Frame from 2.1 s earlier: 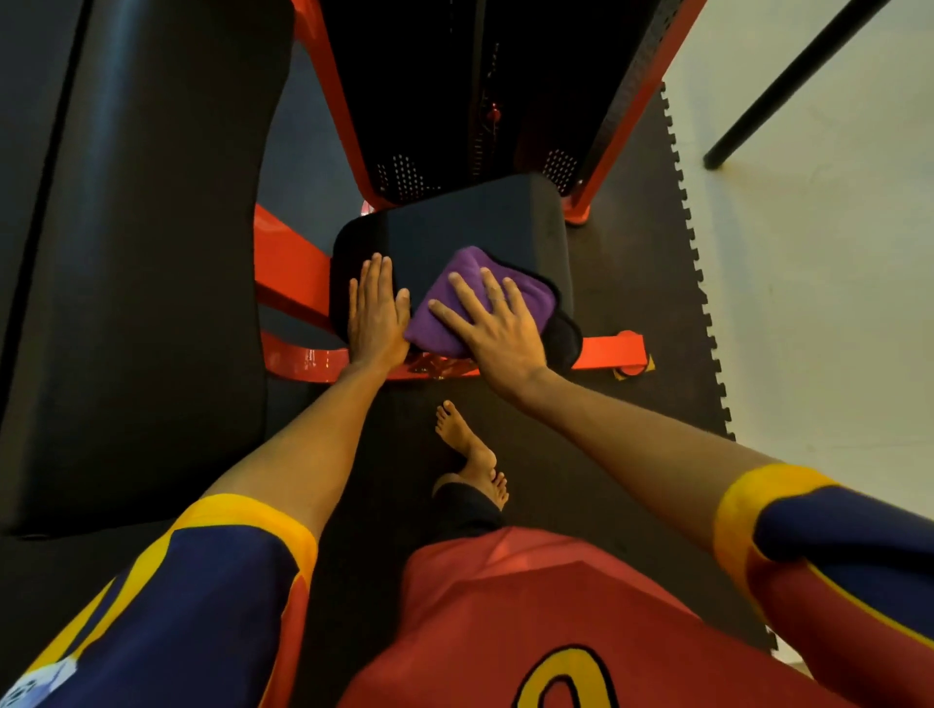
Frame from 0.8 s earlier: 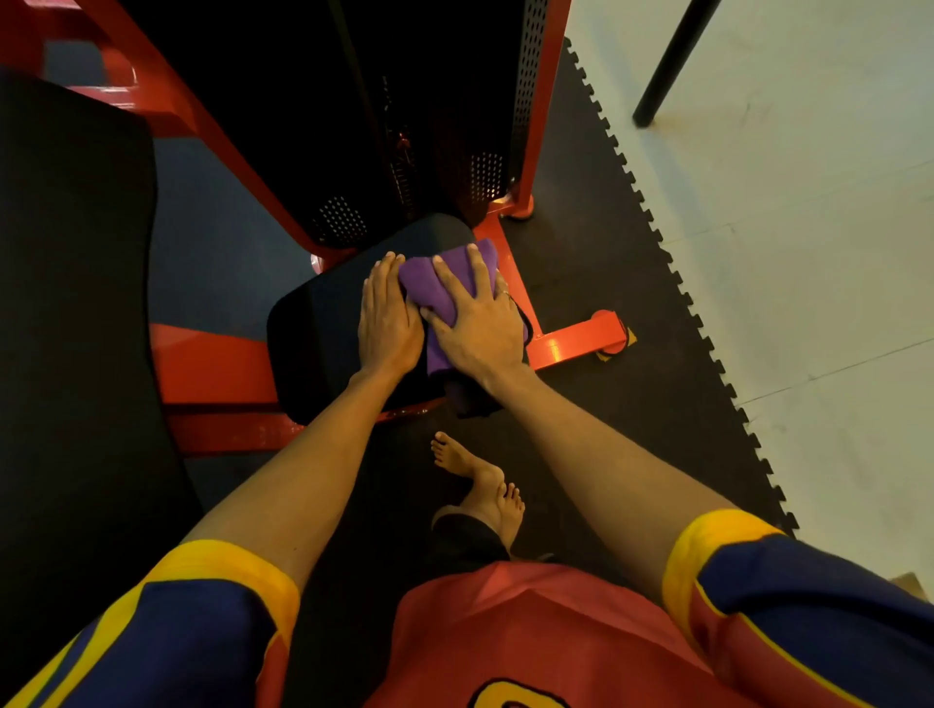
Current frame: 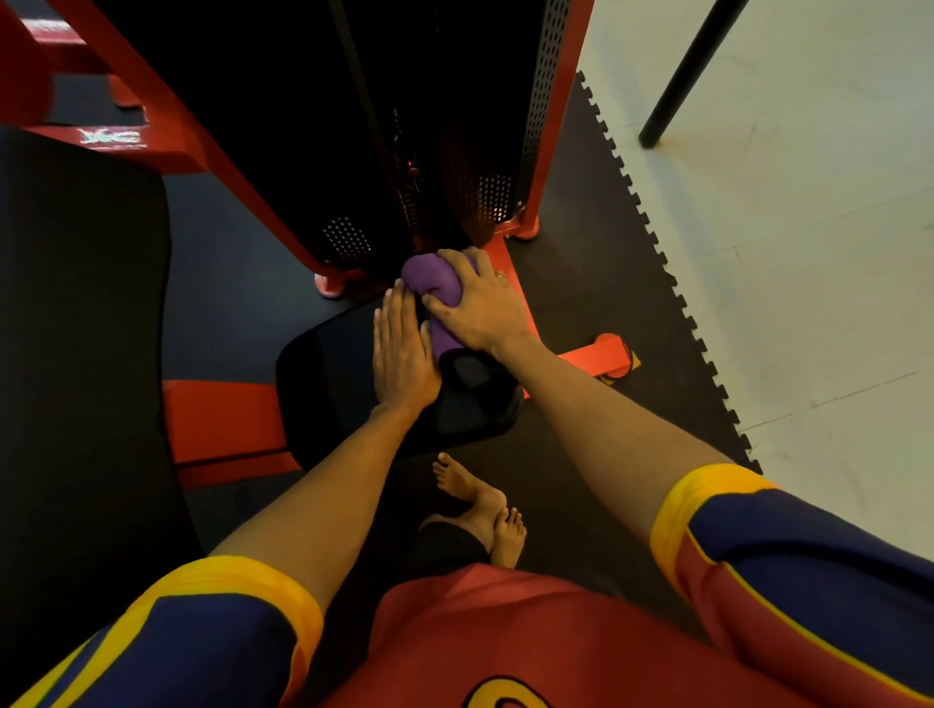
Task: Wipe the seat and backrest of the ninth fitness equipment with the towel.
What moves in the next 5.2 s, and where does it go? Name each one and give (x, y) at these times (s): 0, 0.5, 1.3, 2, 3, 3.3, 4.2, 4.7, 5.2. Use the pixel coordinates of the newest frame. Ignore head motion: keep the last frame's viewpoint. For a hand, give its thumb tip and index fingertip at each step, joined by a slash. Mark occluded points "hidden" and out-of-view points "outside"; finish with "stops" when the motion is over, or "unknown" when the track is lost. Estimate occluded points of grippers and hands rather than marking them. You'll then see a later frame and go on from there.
purple and black towel: (445, 304) (427, 296) (442, 299) (381, 323) (353, 421) (344, 427) (402, 506) outside outside
left hand: (425, 325)/(402, 289) (427, 332)/(393, 289) (395, 331)/(356, 316) (365, 389)/(321, 397) (362, 508)/(336, 519) (364, 519)/(343, 527) (405, 537)/(393, 547) outside outside
right hand: (426, 296)/(444, 253) (398, 269)/(428, 263) (415, 284)/(432, 253) (344, 350)/(323, 319) (385, 469)/(341, 475) (360, 481)/(321, 484) (426, 514)/(364, 534) outside outside

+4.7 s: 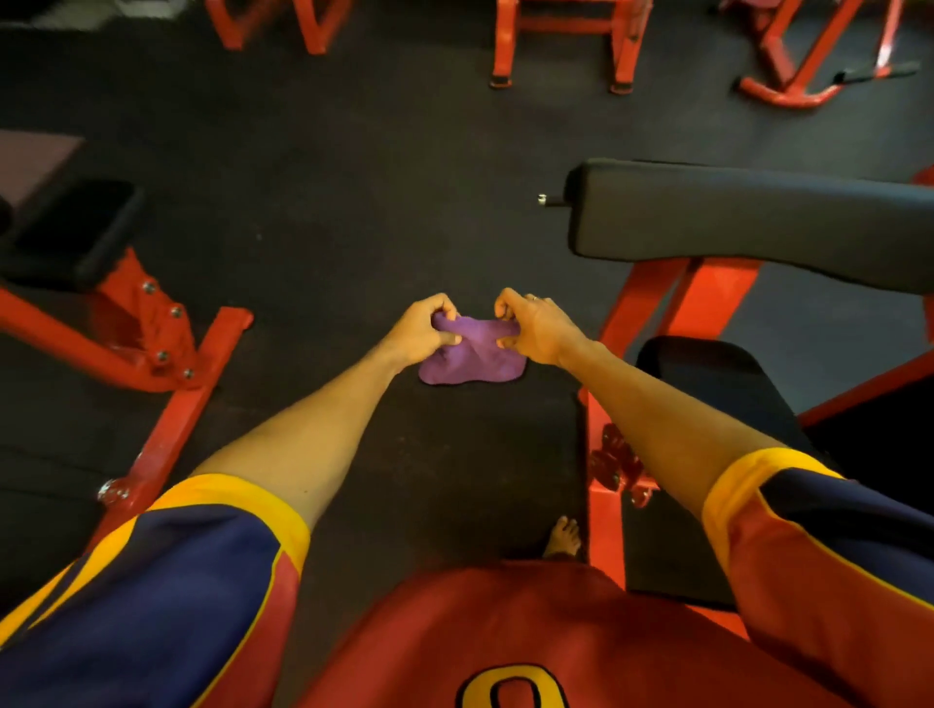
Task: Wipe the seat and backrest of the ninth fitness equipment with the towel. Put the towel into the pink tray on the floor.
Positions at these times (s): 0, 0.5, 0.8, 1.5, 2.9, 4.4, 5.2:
purple and black towel: (473, 352) (342, 236) (330, 128) outside outside outside outside
left hand: (450, 342)/(449, 325) (313, 213)/(323, 199) (287, 100)/(300, 88) outside outside outside outside
right hand: (504, 341)/(503, 317) (376, 236)/(372, 217) (363, 109)/(362, 95) outside outside outside outside

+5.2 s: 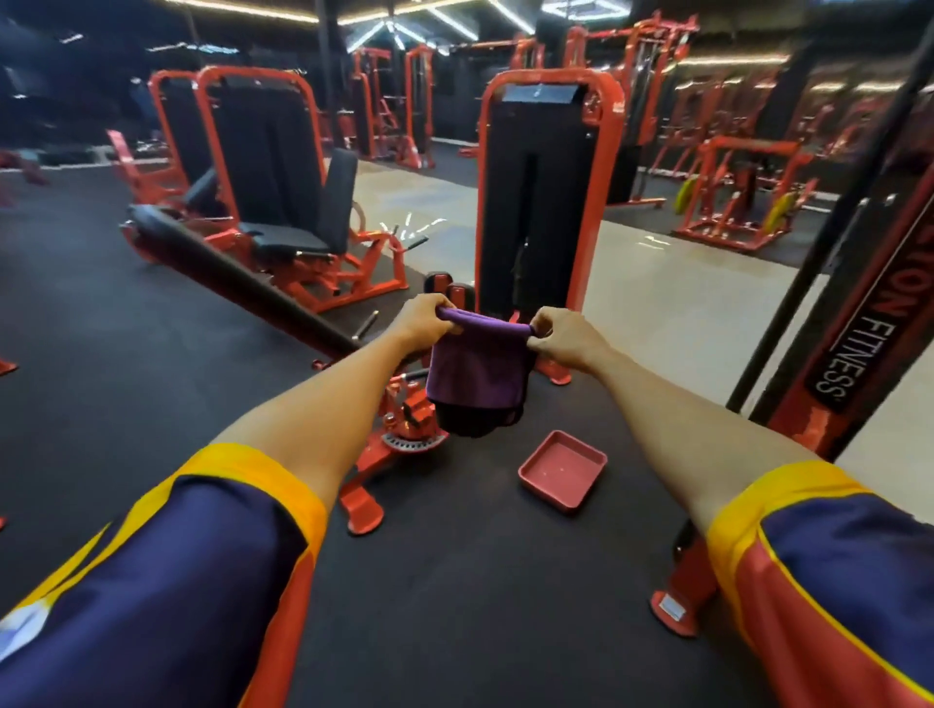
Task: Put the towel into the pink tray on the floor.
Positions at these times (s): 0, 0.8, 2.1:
purple and black towel: (479, 369) (527, 325) (589, 355)
left hand: (456, 332)/(453, 319) (518, 304)/(519, 288) (577, 349)/(574, 347)
right hand: (532, 347)/(536, 341) (563, 321)/(558, 314) (608, 356)/(607, 355)

